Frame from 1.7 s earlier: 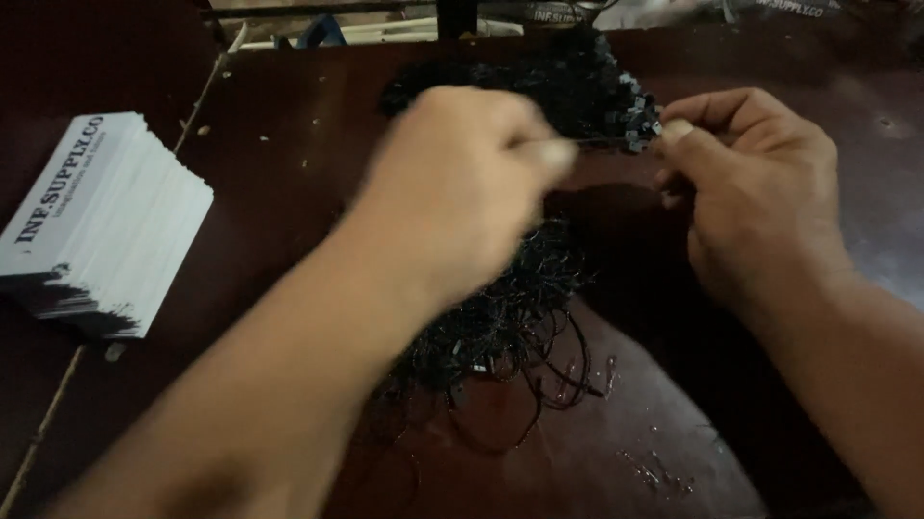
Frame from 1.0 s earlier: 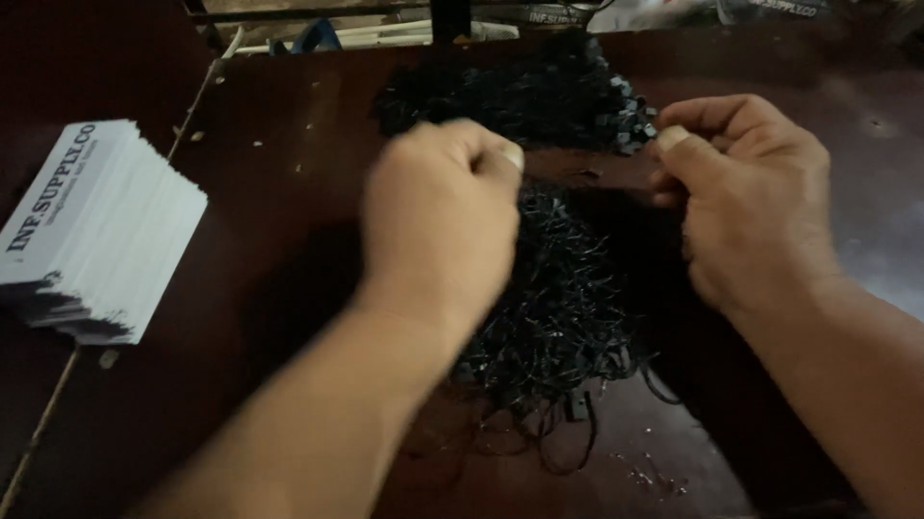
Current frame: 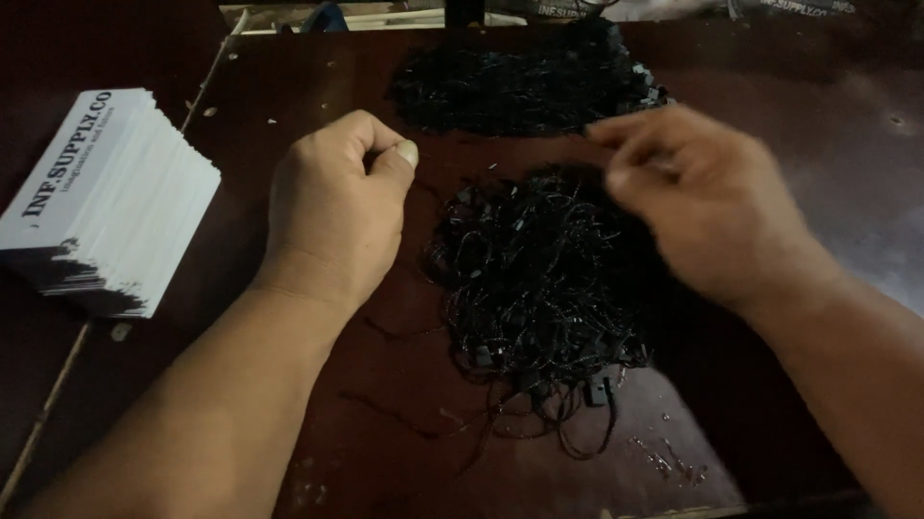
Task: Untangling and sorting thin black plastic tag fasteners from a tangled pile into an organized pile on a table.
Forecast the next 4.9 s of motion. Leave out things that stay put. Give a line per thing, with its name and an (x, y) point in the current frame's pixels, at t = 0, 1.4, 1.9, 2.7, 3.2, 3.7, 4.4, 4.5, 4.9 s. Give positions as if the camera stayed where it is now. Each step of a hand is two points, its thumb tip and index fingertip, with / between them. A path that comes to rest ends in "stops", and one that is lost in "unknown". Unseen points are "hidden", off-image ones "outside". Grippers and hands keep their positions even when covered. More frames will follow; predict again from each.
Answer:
thin black tag fastener: (505, 140) (542, 89) (553, 99) (547, 99) hidden hidden hidden hidden hidden
left hand: (404, 149)/(410, 180) (421, 93)/(413, 110) (418, 101)/(421, 127) (413, 102)/(412, 112) (377, 161)/(384, 176) (473, 240)/(458, 210) (451, 193)/(435, 213) (465, 186)/(455, 174) (452, 197)/(471, 222)
right hand: (616, 185)/(602, 178) (665, 75)/(666, 82) (693, 77)/(690, 88) (686, 77)/(675, 84) (721, 114)/(709, 122) (632, 206)/(616, 199) (629, 193)/(616, 194) (630, 192)/(613, 185) (631, 189)/(619, 179)

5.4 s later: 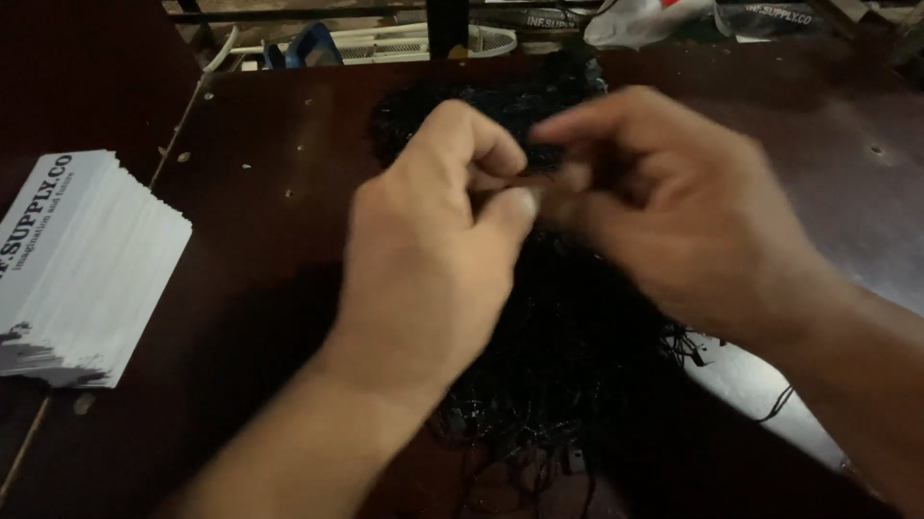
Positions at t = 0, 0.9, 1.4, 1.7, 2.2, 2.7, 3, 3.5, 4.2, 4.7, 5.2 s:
thin black tag fastener: (536, 179) (596, 129) (521, 147) (522, 140) hidden hidden hidden hidden hidden hidden hidden
thin black tag fastener: hidden hidden hidden hidden hidden hidden hidden (631, 218) (572, 215) (555, 227) (572, 189)
left hand: (517, 198)/(513, 181) (456, 184)/(457, 210) (387, 142)/(400, 162) (387, 140)/(392, 148) (398, 217)/(408, 235) (431, 253)/(417, 265) (449, 273)/(442, 265) (461, 276)/(448, 271) (581, 205)/(554, 147) (568, 220)/(574, 206) (589, 154)/(528, 181)
right hand: (541, 208)/(538, 141) (736, 94)/(742, 104) (647, 139)/(642, 146) (650, 126)/(646, 135) (640, 184)/(640, 192) (614, 247)/(619, 247) (622, 251)/(616, 241) (646, 217)/(647, 218) (577, 226)/(523, 192) (542, 238)/(533, 215) (546, 207)/(552, 187)

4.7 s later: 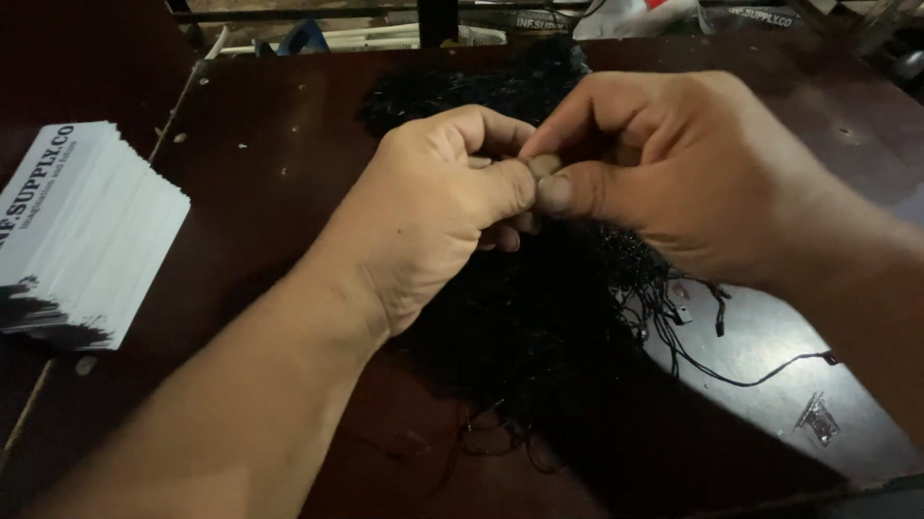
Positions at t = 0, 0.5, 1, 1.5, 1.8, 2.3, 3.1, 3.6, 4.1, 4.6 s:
thin black tag fastener: (539, 185) (553, 147) (573, 109) (520, 148) (515, 127) (506, 120) hidden hidden hidden hidden
left hand: (550, 178)/(556, 166) (569, 114)/(512, 138) (438, 151)/(440, 163) (389, 151)/(395, 173) (388, 121)/(382, 153) (390, 117)/(385, 141) (443, 220)/(431, 210) (445, 221)/(429, 226) (434, 211)/(423, 224) (433, 208)/(421, 224)
right hand: (526, 192)/(518, 173) (530, 164)/(536, 147) (710, 61)/(714, 86) (657, 132)/(644, 154) (643, 113)/(639, 130) (631, 112)/(622, 123) (591, 208)/(584, 198) (611, 191)/(599, 170) (622, 189)/(600, 187) (629, 173)/(621, 165)

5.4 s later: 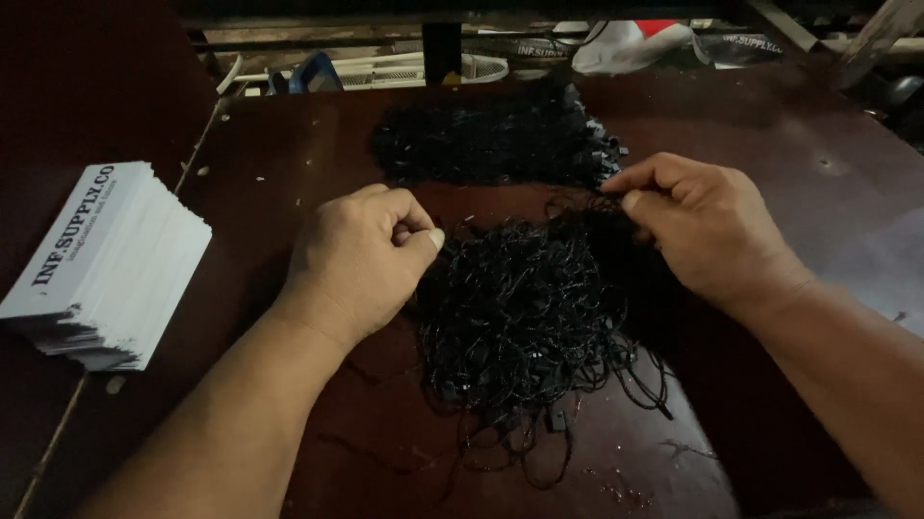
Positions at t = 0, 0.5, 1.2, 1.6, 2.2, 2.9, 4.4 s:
thin black tag fastener: hidden hidden (610, 193) (610, 196) (571, 185) (545, 179) hidden
left hand: (435, 237)/(426, 252) (432, 234)/(421, 249) (432, 235)/(420, 252) (432, 234)/(421, 251) (544, 192)/(540, 121) (430, 188)/(422, 208) (460, 249)/(457, 259)
right hand: (633, 200)/(608, 198) (637, 190)/(615, 193) (640, 186)/(623, 186) (633, 183)/(648, 196) (588, 181)/(579, 175) (668, 165)/(673, 163) (593, 228)/(594, 230)

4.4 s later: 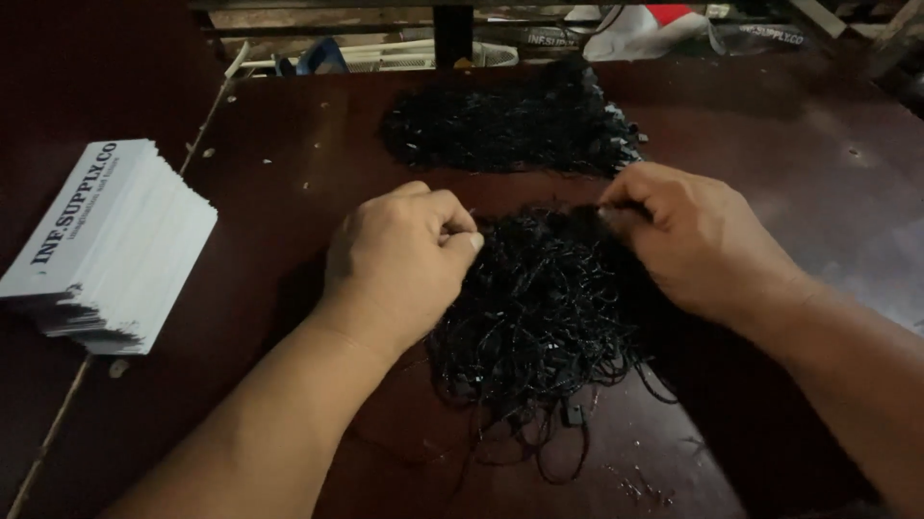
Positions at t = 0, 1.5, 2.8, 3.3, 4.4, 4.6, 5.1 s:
thin black tag fastener: hidden (643, 211) (578, 159) (584, 178) (586, 182) (594, 173) (598, 183)
left hand: (471, 239)/(468, 249) (422, 214)/(440, 210) (563, 205)/(543, 240) (497, 202)/(494, 245) (561, 198)/(580, 214) (558, 182)/(536, 139) (581, 210)/(564, 246)
right hand: (609, 218)/(609, 221) (632, 205)/(605, 188) (594, 126)/(601, 129) (674, 164)/(669, 156) (600, 172)/(593, 167) (623, 166)/(629, 154) (635, 152)/(602, 151)

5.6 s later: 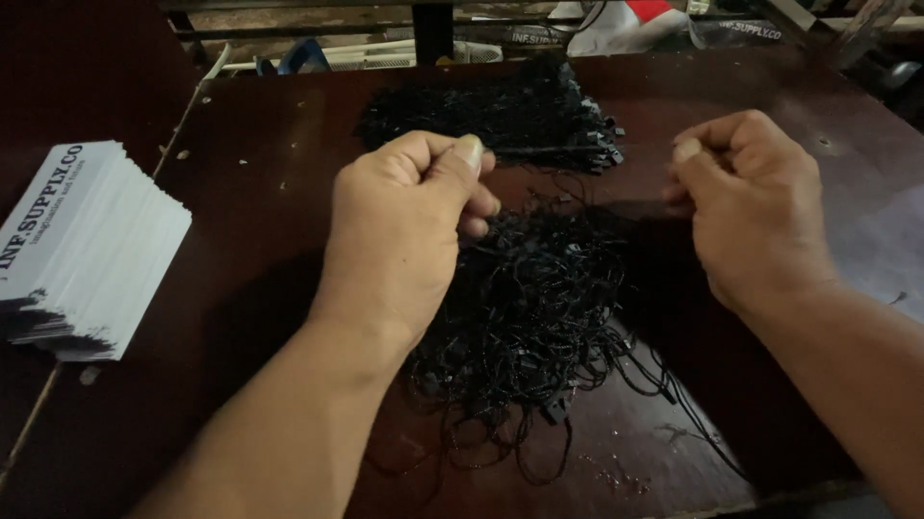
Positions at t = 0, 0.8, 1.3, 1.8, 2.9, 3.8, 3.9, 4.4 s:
thin black tag fastener: (577, 147) (502, 148) hidden hidden hidden hidden hidden hidden
thin black tag fastener: hidden hidden hidden hidden hidden (467, 186) (520, 181) (532, 184)
left hand: (475, 146)/(497, 186) (381, 149)/(379, 172) (378, 140)/(366, 143) (477, 236)/(468, 255) (492, 248)/(476, 255) (466, 192)/(469, 197) (502, 188)/(506, 197) (520, 187)/(522, 194)
right hand: (683, 148)/(678, 153) (626, 140)/(621, 144) (655, 149)/(638, 135) (617, 200)/(592, 198) (590, 242)/(583, 222) (604, 195)/(592, 180) (581, 183)/(572, 159) (531, 200)/(526, 191)

